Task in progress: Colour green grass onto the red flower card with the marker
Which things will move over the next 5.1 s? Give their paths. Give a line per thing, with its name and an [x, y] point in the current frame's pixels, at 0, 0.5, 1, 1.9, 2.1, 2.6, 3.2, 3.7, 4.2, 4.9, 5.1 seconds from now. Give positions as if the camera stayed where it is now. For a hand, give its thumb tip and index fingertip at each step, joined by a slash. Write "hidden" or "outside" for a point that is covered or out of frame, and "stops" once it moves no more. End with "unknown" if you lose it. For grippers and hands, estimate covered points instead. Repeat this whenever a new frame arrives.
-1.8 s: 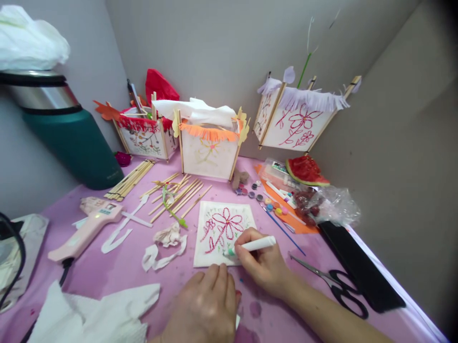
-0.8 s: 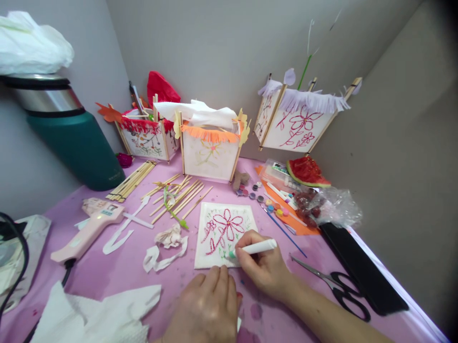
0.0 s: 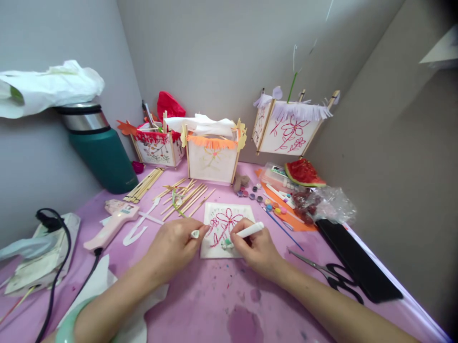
white marker with green tip: [245, 233] [243, 239] [245, 235] [241, 228] [234, 231] [231, 234] [233, 234] [234, 239] stops
right hand: [233, 237]/[233, 241] [230, 241]/[230, 247] [230, 238]/[232, 244] [227, 230]/[228, 235] [222, 232]/[221, 237] [221, 236]/[220, 240] [222, 235]/[221, 240] [221, 240]/[219, 243] [224, 241]/[225, 247] [219, 245]/[219, 249] [221, 242]/[220, 246]

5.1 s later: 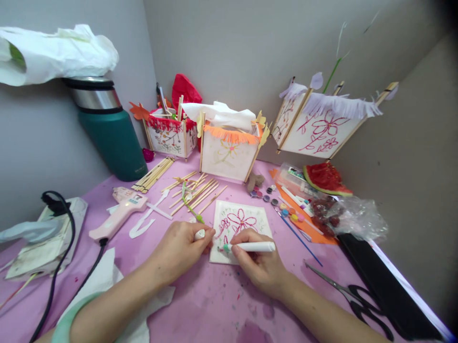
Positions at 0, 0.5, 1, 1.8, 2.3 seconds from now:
right hand: [235, 248]/[233, 252] [232, 245]/[228, 245] [232, 244]/[227, 242] [234, 244]/[230, 246] [234, 244]/[230, 245]

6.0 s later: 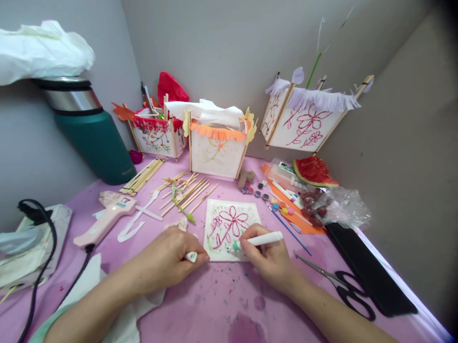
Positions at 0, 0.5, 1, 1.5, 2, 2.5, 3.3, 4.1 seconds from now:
white marker with green tip: [258, 241] [253, 248] [270, 237] [265, 246] [262, 247] [269, 244] [271, 243] [274, 242]
right hand: [242, 243]/[242, 249] [240, 248]/[240, 254] [254, 238]/[254, 245] [248, 248]/[247, 253] [250, 247]/[249, 253] [254, 246]/[254, 252] [256, 243]/[257, 249] [258, 244]/[260, 250]

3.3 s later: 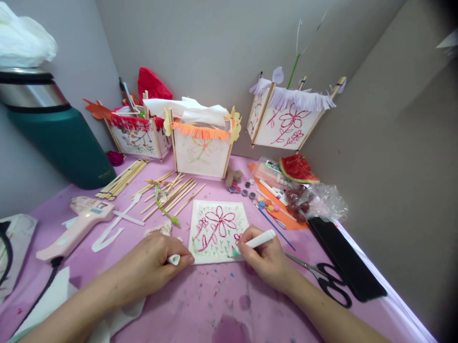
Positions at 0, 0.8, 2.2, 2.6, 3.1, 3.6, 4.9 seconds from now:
white marker with green tip: [255, 242] [259, 241] [256, 244] [260, 241] [273, 231] [263, 241] [272, 235]
left hand: [190, 257]/[175, 272] [191, 256]/[177, 274] [191, 257]/[179, 274] [192, 257]/[178, 274] [192, 257]/[184, 272] stops
right hand: [241, 242]/[243, 249] [244, 243]/[245, 249] [241, 247]/[241, 251] [243, 244]/[244, 250] [254, 236]/[256, 243] [252, 246]/[253, 250] [262, 241]/[264, 245]

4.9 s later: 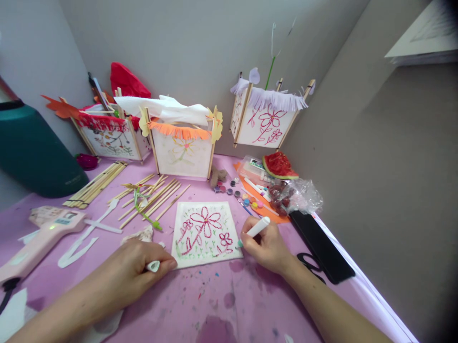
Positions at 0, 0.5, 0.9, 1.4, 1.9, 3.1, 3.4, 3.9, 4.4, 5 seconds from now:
right hand: [245, 238]/[247, 242] [244, 238]/[245, 242] [244, 235]/[246, 239] [243, 234]/[245, 240] [242, 236]/[243, 242] [242, 227]/[244, 235] [241, 226]/[241, 232] [240, 224]/[238, 228] stops

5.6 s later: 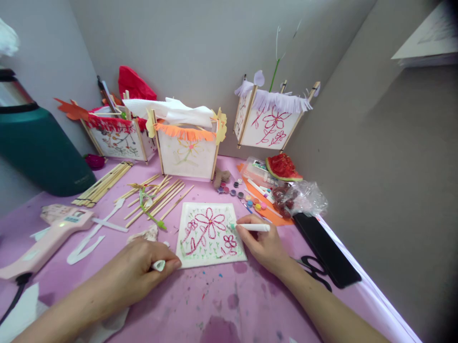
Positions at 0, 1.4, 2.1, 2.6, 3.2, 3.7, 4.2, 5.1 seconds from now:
white marker with green tip: [250, 227] [245, 234] [246, 237] [247, 238] [241, 240] [239, 240] [238, 242] [232, 243]
right hand: [240, 227]/[237, 229] [235, 235]/[232, 238] [235, 239]/[233, 243] [235, 241]/[233, 246] [231, 242]/[228, 244] [229, 243]/[226, 246] [227, 243]/[222, 244] [221, 245]/[217, 244]

